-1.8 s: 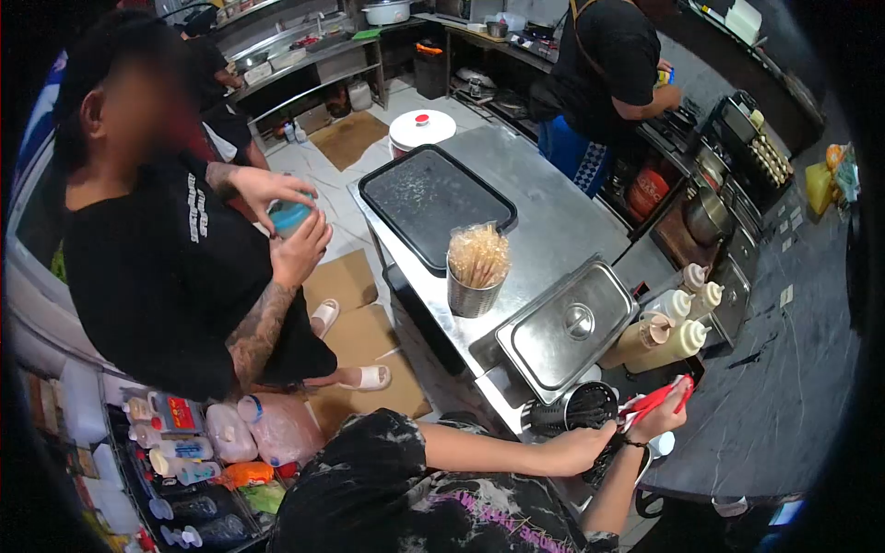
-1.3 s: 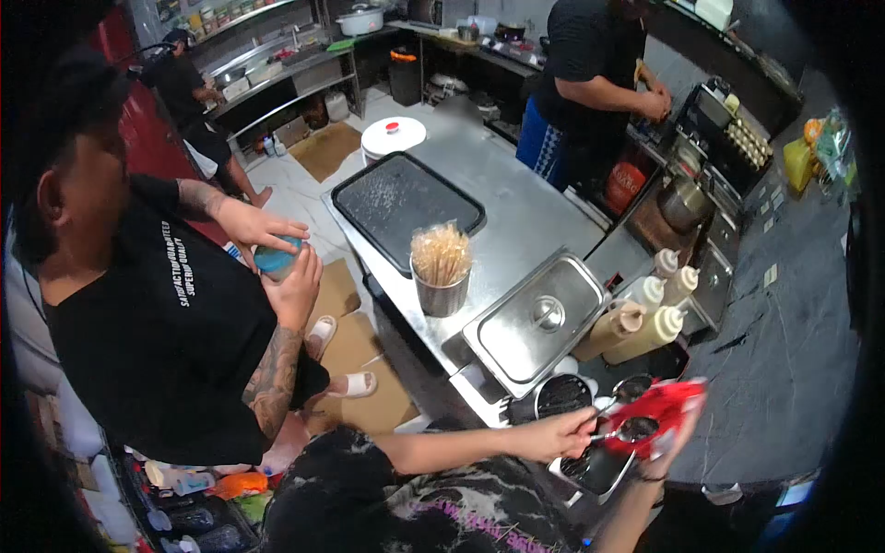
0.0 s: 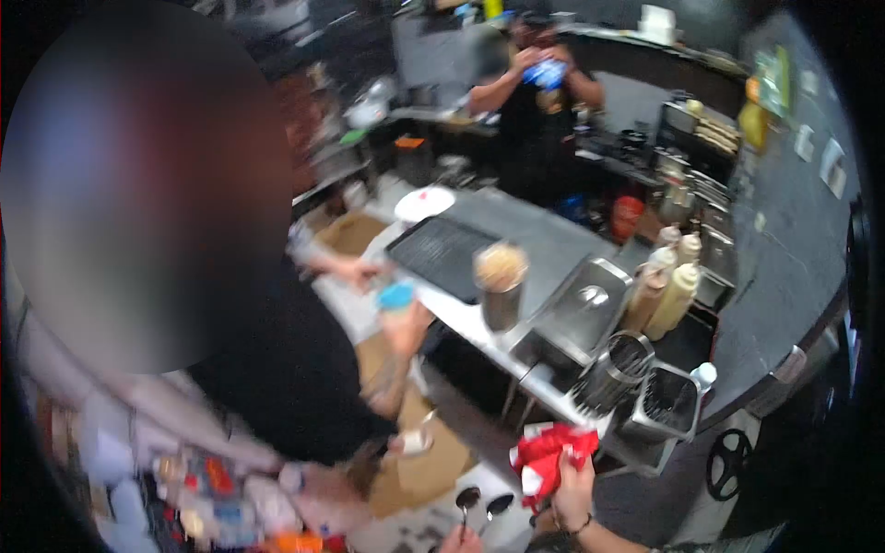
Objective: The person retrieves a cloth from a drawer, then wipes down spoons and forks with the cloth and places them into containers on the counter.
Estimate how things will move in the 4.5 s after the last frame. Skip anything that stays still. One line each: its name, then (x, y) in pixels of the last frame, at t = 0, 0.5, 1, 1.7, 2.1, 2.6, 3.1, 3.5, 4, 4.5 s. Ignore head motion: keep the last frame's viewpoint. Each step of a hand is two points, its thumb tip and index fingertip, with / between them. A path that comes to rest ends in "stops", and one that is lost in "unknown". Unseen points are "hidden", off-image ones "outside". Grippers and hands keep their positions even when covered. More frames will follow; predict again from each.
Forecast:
red and white cloth: (549, 456) (226, 382) outside outside outside outside (538, 475) (604, 416) (614, 377) (671, 349)
pair of metal spoons: (480, 510) outside (435, 548) outside outside outside (516, 499) (594, 437) (609, 383) (600, 346)
left hand: (468, 536)/(465, 521) outside outside outside outside outside (523, 518)/(515, 522) (590, 457)/(584, 452) (577, 382)/(577, 385) (571, 347)/(571, 354)
right hand: (566, 451)/(564, 439) (224, 376)/(190, 366) outside outside/(617, 548) outside outside (538, 492)/(533, 469) (639, 383)/(626, 398) (649, 339)/(637, 365) (706, 326)/(685, 338)

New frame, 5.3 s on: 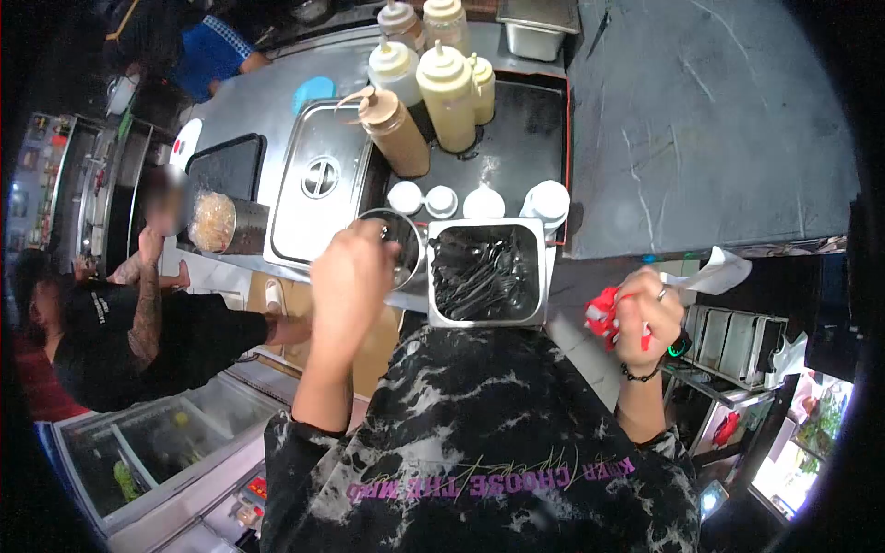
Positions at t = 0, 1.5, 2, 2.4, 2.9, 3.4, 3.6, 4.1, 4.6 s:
red and white cloth: (611, 315) (535, 323) (581, 306) (594, 328) (615, 331) (619, 330) (605, 327) (532, 289) (523, 237)
pair of metal forks: hidden (431, 262) (499, 273) (509, 281) hidden hidden hidden hidden hidden
metal spoon and fork: hidden hidden hidden hidden (464, 249) (471, 256) (476, 261) (498, 266) (471, 253)
left hand: (388, 247)/(379, 230) (406, 277)/(398, 276) (475, 305)/(482, 287) (506, 325)/(503, 307) (490, 263)/(480, 255) (484, 273)/(478, 272) (432, 294)/(426, 288) (490, 323)/(481, 312) (439, 296)/(435, 294)
right hand: (618, 298)/(624, 307) (539, 317)/(529, 283) (594, 293)/(581, 262) (611, 315)/(606, 282) (632, 320)/(626, 287) (634, 316)/(626, 286) (619, 313)/(609, 284) (518, 279)/(523, 243) (590, 204)/(533, 179)

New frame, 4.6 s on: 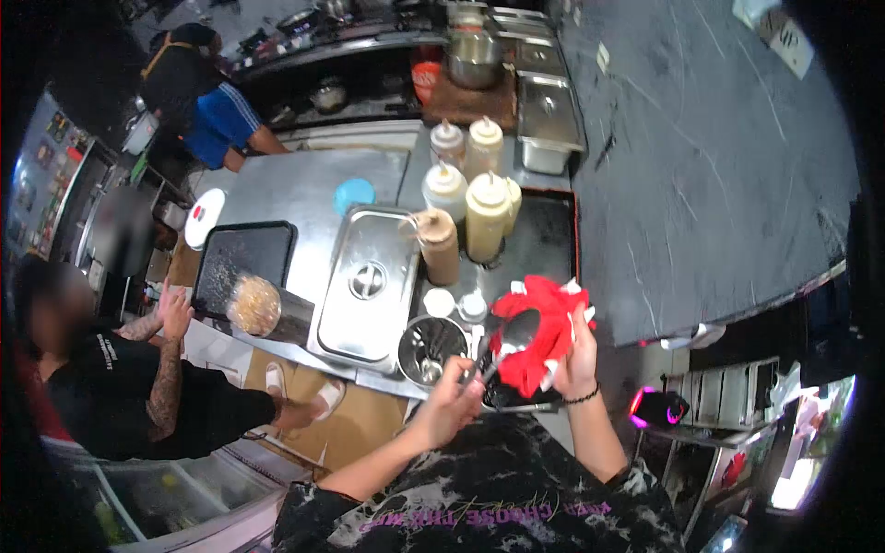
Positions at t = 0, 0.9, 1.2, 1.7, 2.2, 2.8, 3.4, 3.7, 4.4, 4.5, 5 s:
red and white cloth: (539, 332) (495, 321) (512, 324) (604, 327) (620, 354) (614, 398) (620, 413) (625, 408) (599, 395) (592, 385) (533, 374)
metal spoon and fork: (503, 346) (450, 364) (475, 376) (424, 347) (433, 339) hidden hidden hidden hidden hidden hidden
metal spoon: hidden hidden hidden hidden hidden hidden hidden hidden (522, 356) (537, 353) (513, 394)
left hand: (479, 379)/(475, 378) (450, 382)/(447, 363) (471, 393)/(468, 375) (401, 373)/(397, 363) (408, 341)/(408, 342) (507, 369)/(490, 366) (511, 360)/(506, 358) (509, 356)/(502, 353) (511, 359)/(503, 357) (520, 372)/(512, 370) (509, 412)/(504, 412)
right hand: (588, 303)/(546, 288) (485, 329)/(496, 304) (516, 325)/(529, 307) (601, 331)/(614, 313) (615, 356)/(624, 343) (640, 381)/(639, 355) (636, 385)/(607, 390) (640, 380)/(615, 381) (617, 373)/(592, 369) (621, 365)/(592, 359) (547, 340)/(536, 344)

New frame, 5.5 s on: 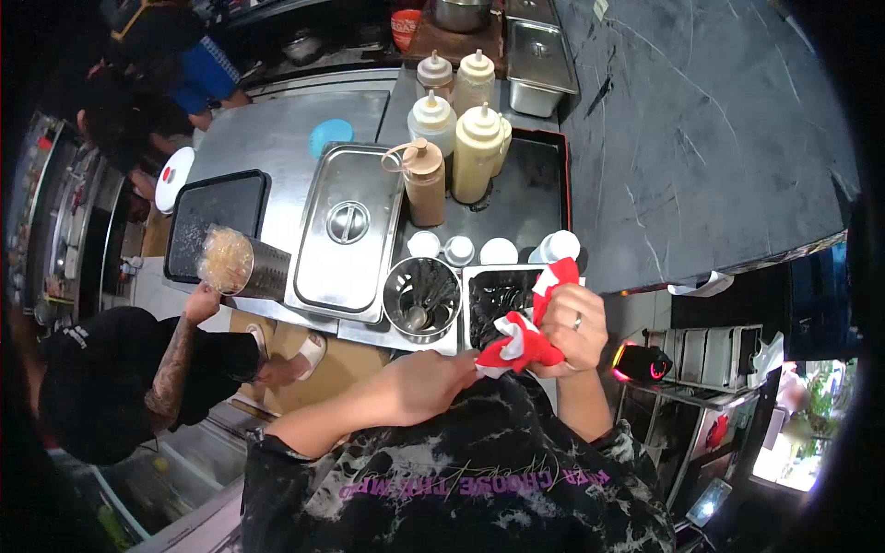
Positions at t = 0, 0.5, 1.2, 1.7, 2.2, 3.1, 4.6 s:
red and white cloth: (528, 329) (596, 323) (624, 374) (643, 362) (634, 347) (551, 282) (562, 268)
metal spoon: (480, 359) (422, 297) hidden hidden hidden hidden hidden
pair of metal spoons: hidden hidden hidden (484, 290) (538, 301) hidden (512, 264)
left hand: (473, 376)/(466, 370) (401, 296)/(398, 297) (507, 302)/(502, 298) (510, 306)/(502, 304) (520, 307)/(512, 302) (511, 343)/(511, 330) (479, 304)/(484, 291)
right hand: (527, 339)/(557, 335) (615, 310)/(610, 302) (657, 343)/(639, 357) (669, 328)/(651, 347) (653, 309)/(637, 332) (544, 313)/(563, 266) (587, 249)/(557, 233)

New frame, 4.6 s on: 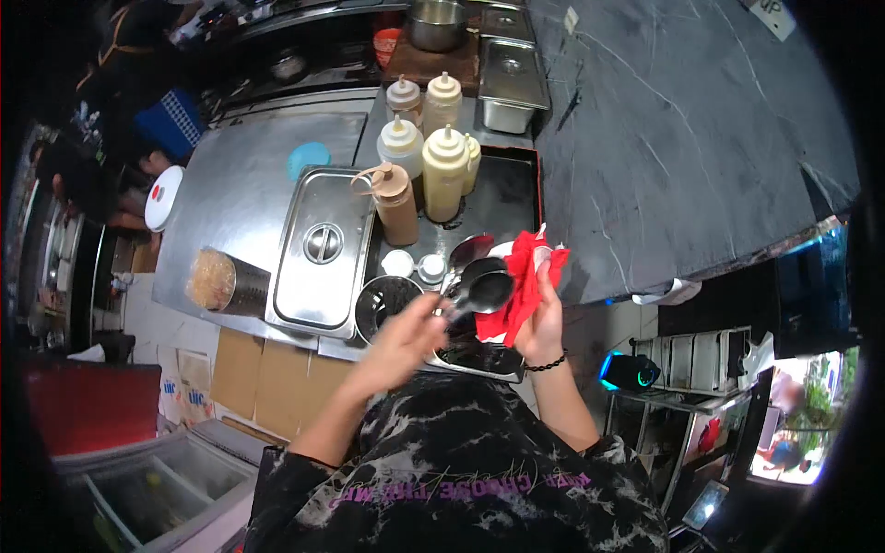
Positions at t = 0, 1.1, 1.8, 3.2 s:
red and white cloth: (524, 283) (593, 354) (601, 356) (544, 324)
left hand: (439, 320)/(445, 307) (477, 326)/(470, 326) (464, 330)/(459, 321) (462, 359)/(452, 354)
right hand: (548, 264)/(518, 249) (605, 354)/(606, 333) (608, 352)/(608, 336) (565, 315)/(543, 296)

